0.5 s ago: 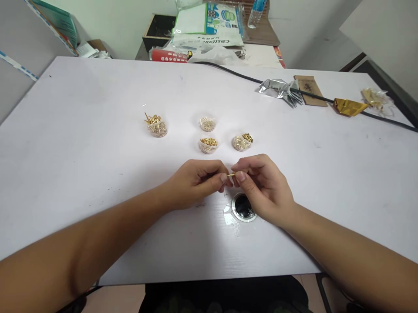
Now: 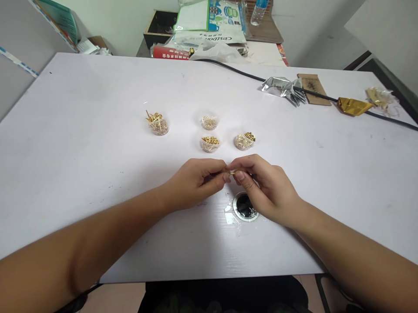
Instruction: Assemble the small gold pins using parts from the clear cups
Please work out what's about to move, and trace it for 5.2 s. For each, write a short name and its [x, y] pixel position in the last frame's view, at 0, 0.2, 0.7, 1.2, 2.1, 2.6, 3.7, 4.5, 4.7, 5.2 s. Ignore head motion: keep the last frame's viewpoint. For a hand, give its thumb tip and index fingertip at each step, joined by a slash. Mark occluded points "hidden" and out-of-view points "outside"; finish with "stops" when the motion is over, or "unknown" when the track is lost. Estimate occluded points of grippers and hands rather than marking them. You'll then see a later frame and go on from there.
right hand: [237, 174]/[230, 171] [237, 175]/[234, 175] [238, 175]/[237, 179] [235, 173]/[231, 175] [238, 163]/[239, 177] [236, 158]/[246, 183] [235, 158]/[247, 181] [233, 158]/[242, 182] stops

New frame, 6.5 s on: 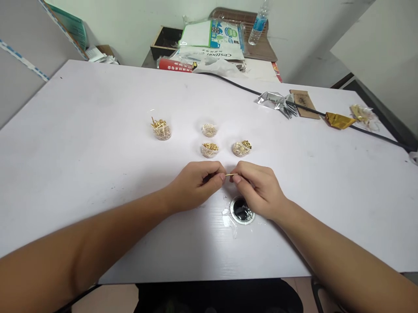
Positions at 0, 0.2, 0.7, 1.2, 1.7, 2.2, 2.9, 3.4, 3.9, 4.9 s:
small gold pin: [229, 175] [230, 179] [230, 180] [230, 180] [230, 180] [231, 182] [231, 179] [153, 105] hidden hidden
left hand: [222, 177]/[219, 188] [223, 182]/[218, 190] [222, 184]/[218, 191] [223, 183]/[221, 190] [224, 183]/[222, 191] [223, 185]/[220, 191] [219, 180]/[218, 188] [149, 113]/[150, 117] [144, 111]/[147, 114] [208, 156]/[205, 177]
right hand: [236, 176]/[239, 188] [236, 182]/[240, 192] [239, 181]/[250, 193] [233, 180]/[246, 193] [231, 181]/[241, 193] [238, 183]/[245, 195] [236, 184]/[233, 193] [238, 187]/[227, 194] [237, 189]/[225, 196] [240, 191]/[228, 199]

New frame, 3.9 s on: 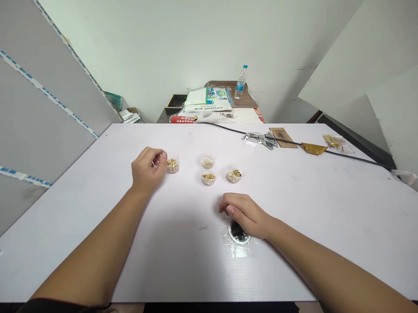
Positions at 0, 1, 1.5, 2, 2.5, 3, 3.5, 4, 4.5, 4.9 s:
left hand: [163, 156]/[165, 157] [205, 183]/[204, 199] [220, 198]/[212, 220] [229, 210]/[216, 227] [228, 209]/[215, 230] [223, 205]/[218, 223] [177, 193]/[216, 238] [200, 185]/[217, 244] [194, 178]/[218, 241] [197, 178]/[221, 240]
right hand: [227, 206]/[222, 215] [228, 207]/[224, 217] [227, 211]/[225, 218] [220, 213]/[236, 223] [219, 230]/[234, 226] [219, 230]/[229, 226] [221, 233]/[230, 230] [222, 241]/[230, 232] [278, 184]/[253, 228] [267, 214]/[240, 225]

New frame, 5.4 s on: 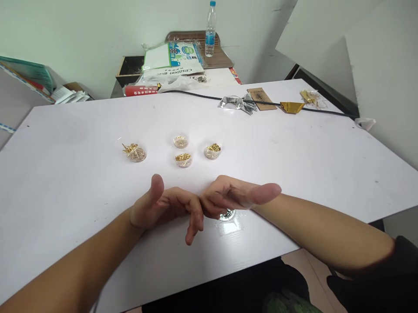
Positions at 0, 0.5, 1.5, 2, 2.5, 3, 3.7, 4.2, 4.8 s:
small gold pin sleeve: hidden hidden hidden hidden hidden [209, 153] [205, 162] stops
left hand: [156, 168]/[200, 232] [180, 218]/[199, 221] [175, 158]/[182, 158] [169, 158]/[177, 161] [169, 154]/[176, 160] [179, 146]/[190, 148] [180, 148]/[187, 148] [178, 148]/[187, 150] [180, 140]/[190, 142]
right hand: [250, 178]/[222, 204] [217, 192]/[206, 201] [224, 136]/[215, 137] [218, 150]/[209, 151] [215, 138]/[212, 141] [209, 153]/[212, 157] [205, 164]/[207, 167] stops

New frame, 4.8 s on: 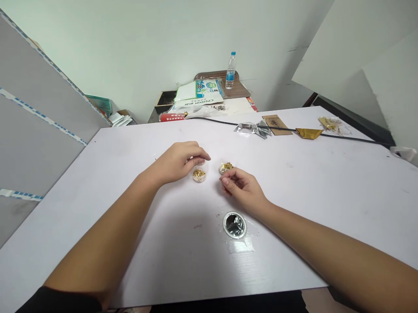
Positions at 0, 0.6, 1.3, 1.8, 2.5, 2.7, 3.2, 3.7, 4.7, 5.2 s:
small gold pin sleeve: [221, 177] [223, 184] stops
left hand: [202, 159]/[209, 160] [221, 178]/[214, 173] [220, 182]/[215, 181] [224, 188]/[224, 192] [222, 187]/[223, 198] [223, 187]/[222, 199] [223, 190]/[223, 199] stops
right hand: [221, 178]/[223, 182] [226, 187]/[223, 188] [224, 188]/[223, 190] [227, 184]/[229, 190] [226, 182]/[228, 188] [225, 183]/[227, 188] stops

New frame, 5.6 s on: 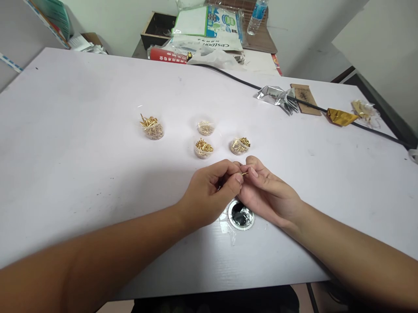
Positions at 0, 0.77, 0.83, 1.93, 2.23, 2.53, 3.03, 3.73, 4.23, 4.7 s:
right hand: [250, 170]/[254, 173] [249, 170]/[252, 176] [250, 170]/[252, 178] [252, 171]/[254, 179] [249, 170]/[252, 176] [252, 172]/[257, 180] stops

